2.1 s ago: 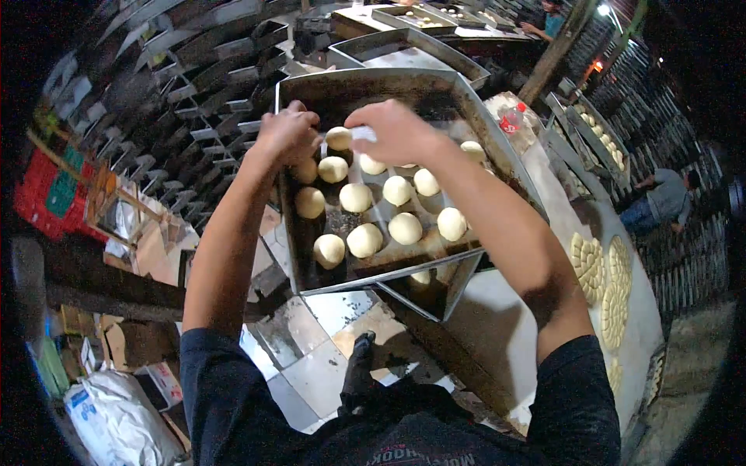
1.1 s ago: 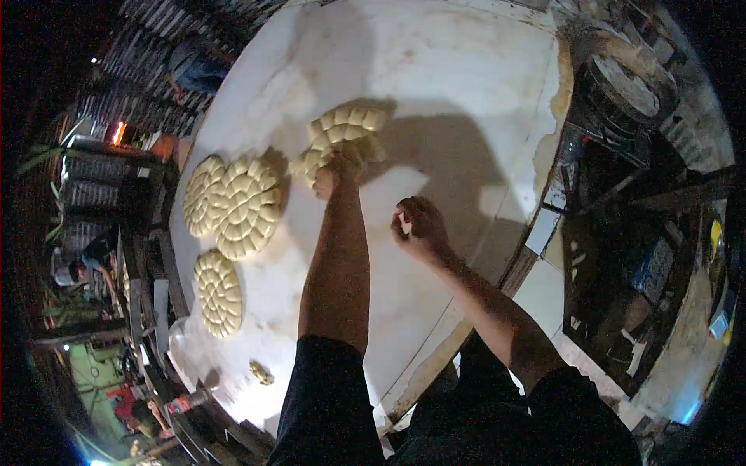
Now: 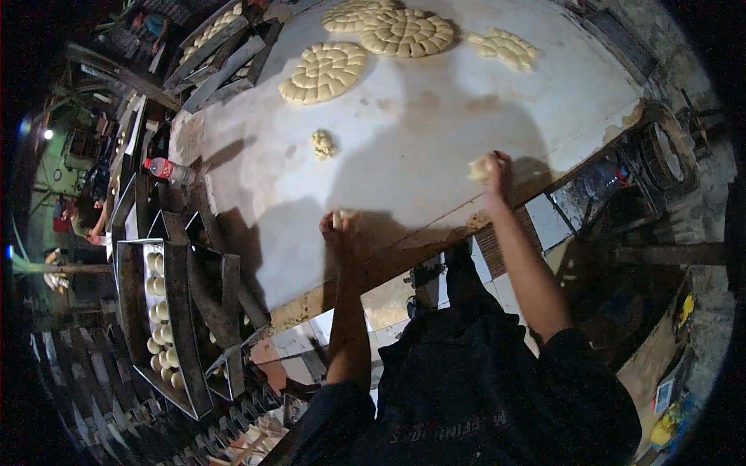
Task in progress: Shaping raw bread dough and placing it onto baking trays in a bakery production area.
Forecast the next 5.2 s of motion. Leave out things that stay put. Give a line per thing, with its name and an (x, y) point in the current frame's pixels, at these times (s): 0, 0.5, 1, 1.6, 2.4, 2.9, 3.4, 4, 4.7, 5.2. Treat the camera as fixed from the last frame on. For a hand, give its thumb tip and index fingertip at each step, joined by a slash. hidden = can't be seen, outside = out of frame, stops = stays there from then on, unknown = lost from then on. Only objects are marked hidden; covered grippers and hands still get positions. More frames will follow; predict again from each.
dough ball: (342, 218) hidden hidden hidden (305, 272) hidden hidden hidden (154, 306) hidden
dough ball: (479, 169) (434, 165) (431, 159) (429, 153) hidden hidden hidden hidden (136, 309) hidden
left hand: (355, 219)/(336, 215) (378, 189)/(362, 190) (382, 183)/(372, 181) (374, 199)/(373, 194) (305, 270)/(310, 271) (338, 277)/(326, 260) (333, 237)/(323, 235) (322, 267)/(312, 255) (160, 314)/(149, 303) (293, 94)/(290, 47)
right hand: (484, 154)/(489, 154) (430, 171)/(437, 167) (424, 153)/(426, 146) (421, 153)/(424, 151) (306, 199)/(306, 191) (402, 190)/(398, 178) (434, 178)/(436, 173) (451, 159)/(454, 157) (135, 309)/(130, 303) (391, 146)/(396, 145)

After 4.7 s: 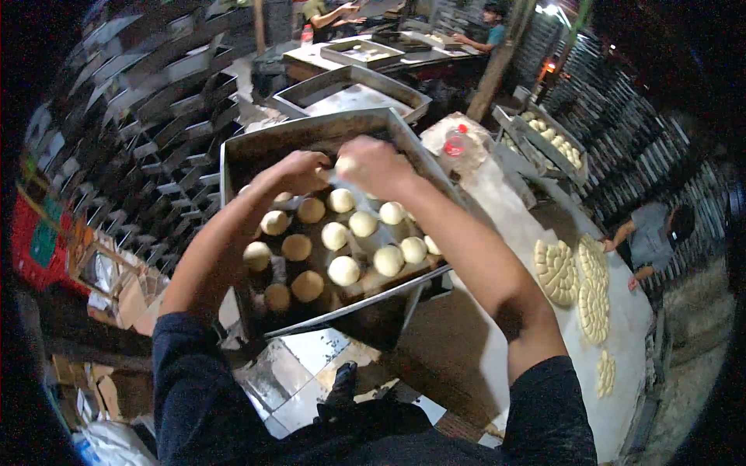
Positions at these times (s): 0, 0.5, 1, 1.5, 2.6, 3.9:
small dough piece: hidden hidden hidden (566, 334) (485, 300) (485, 300)
left hand: (317, 185)/(322, 163) (600, 320)/(618, 298) (598, 333)/(602, 323) (584, 331)/(577, 331) (522, 378)/(524, 350) (494, 360)/(498, 351)
right hand: (349, 167)/(351, 153) (543, 354)/(544, 357) (579, 411)/(581, 413) (587, 402)/(588, 403) (524, 382)/(531, 375) (542, 373)/(545, 373)

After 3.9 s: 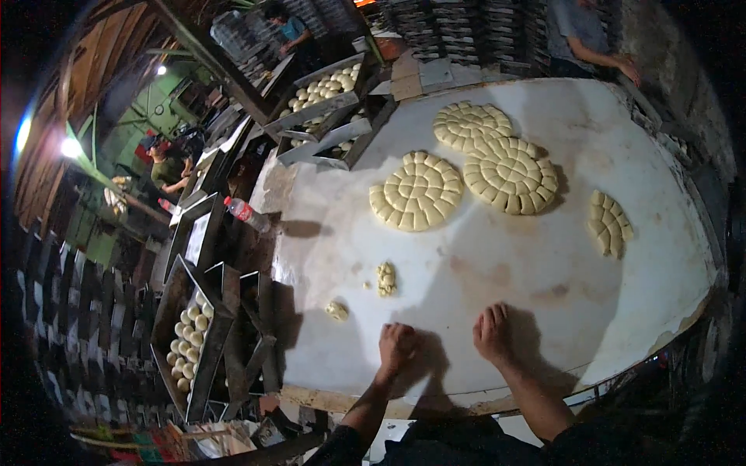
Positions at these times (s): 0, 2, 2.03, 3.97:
left hand: (410, 346)/(405, 336) (397, 362)/(394, 345) (393, 375)/(395, 361) (160, 291)/(165, 283)
right hand: (488, 321)/(491, 318) (511, 364)/(516, 362) (509, 371)/(516, 368) (211, 266)/(211, 258)

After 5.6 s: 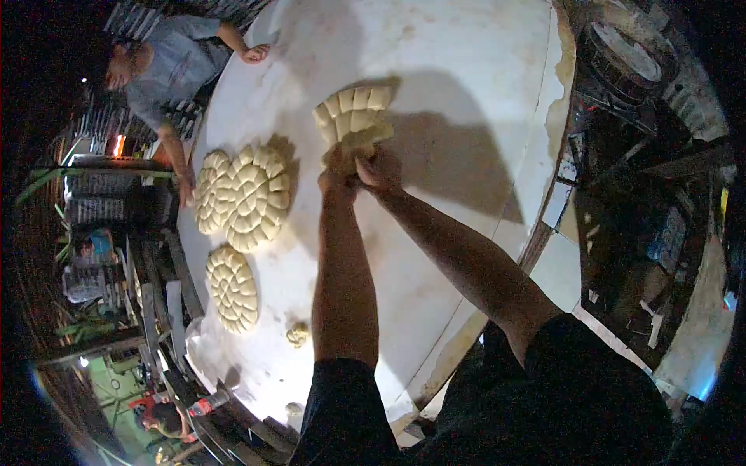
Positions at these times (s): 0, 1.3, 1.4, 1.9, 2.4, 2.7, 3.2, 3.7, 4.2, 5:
lump of dough scraps: (298, 334) (298, 334) (298, 334) (298, 334) (298, 334) (298, 334) (298, 334) (311, 306) (301, 337) (301, 337)
dough ball: (365, 151) hidden hidden hidden hidden (390, 338) (320, 438) hidden hidden hidden
left hand: (340, 157)/(343, 150) (332, 387)/(319, 388) (350, 380)/(342, 381) (345, 376)/(336, 375) (333, 376)/(327, 373) (374, 396)/(365, 387) (328, 451)/(310, 448) (307, 356)/(283, 339) (343, 390)/(333, 386) (360, 376)/(350, 371)
right hand: (348, 156)/(362, 150) (366, 343)/(362, 321) (370, 360)/(365, 346) (358, 340)/(355, 336) (342, 311)/(341, 310) (371, 333)/(375, 332) (313, 440)/(314, 434) (375, 339)/(387, 331) (398, 308)/(396, 301) (370, 311)/(369, 307)

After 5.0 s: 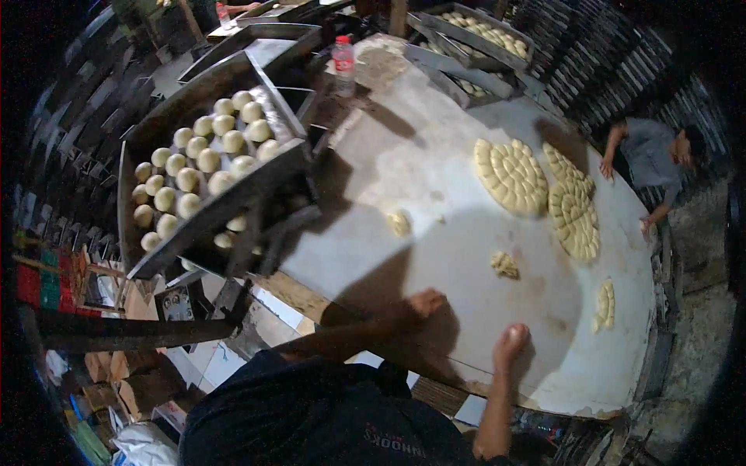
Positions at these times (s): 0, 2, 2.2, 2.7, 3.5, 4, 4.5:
left hand: (439, 308)/(449, 299) (598, 302)/(591, 293) (607, 313)/(604, 302) (521, 331)/(528, 315) (425, 307)/(428, 291) (443, 348)/(449, 340) (446, 338)/(452, 332)
right hand: (519, 334)/(522, 333) (564, 370)/(568, 371) (567, 369)/(572, 369) (565, 360)/(562, 366) (508, 375)/(509, 379) (487, 371)/(490, 364) (505, 356)/(509, 351)

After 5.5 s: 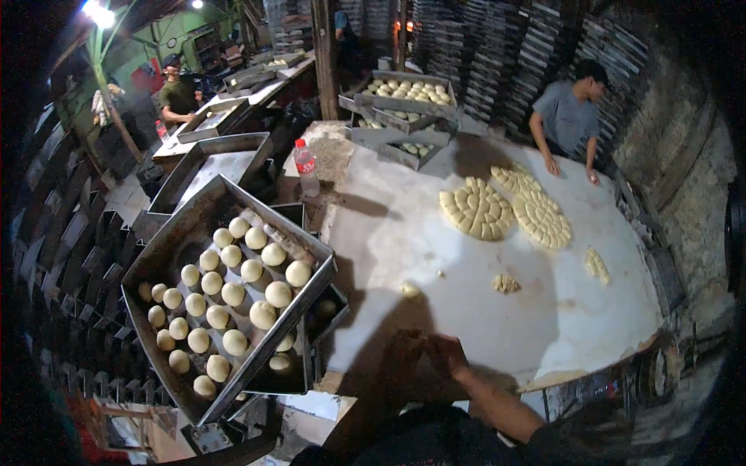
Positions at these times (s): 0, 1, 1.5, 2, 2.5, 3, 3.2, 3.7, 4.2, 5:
small dough piece: (409, 289) (409, 289) (409, 289) (409, 289) (409, 289) (409, 289) (409, 289) (409, 289) (409, 289) (432, 311)
dough ball: hidden hidden hidden hidden hidden (422, 396) (347, 373) (165, 265) hidden hidden
dough ball: hidden hidden (552, 336) (555, 325) (553, 328) (550, 330) (483, 270) (178, 267) hidden hidden
left hand: (425, 351)/(419, 330) (501, 348)/(498, 334) (517, 307)/(508, 290) (472, 335)/(470, 323) (479, 324)/(478, 320) (411, 400)/(419, 375) (197, 304)/(199, 273) (181, 340)/(179, 317) (413, 319)/(396, 306) (436, 324)/(431, 304)
right hand: (424, 347)/(429, 346) (498, 337)/(493, 337) (546, 330)/(551, 332) (554, 322)/(559, 322) (555, 313)/(557, 310) (553, 314)/(549, 324) (485, 261)/(481, 260) (194, 275)/(193, 264) (517, 322)/(519, 321) (574, 273)/(579, 273)

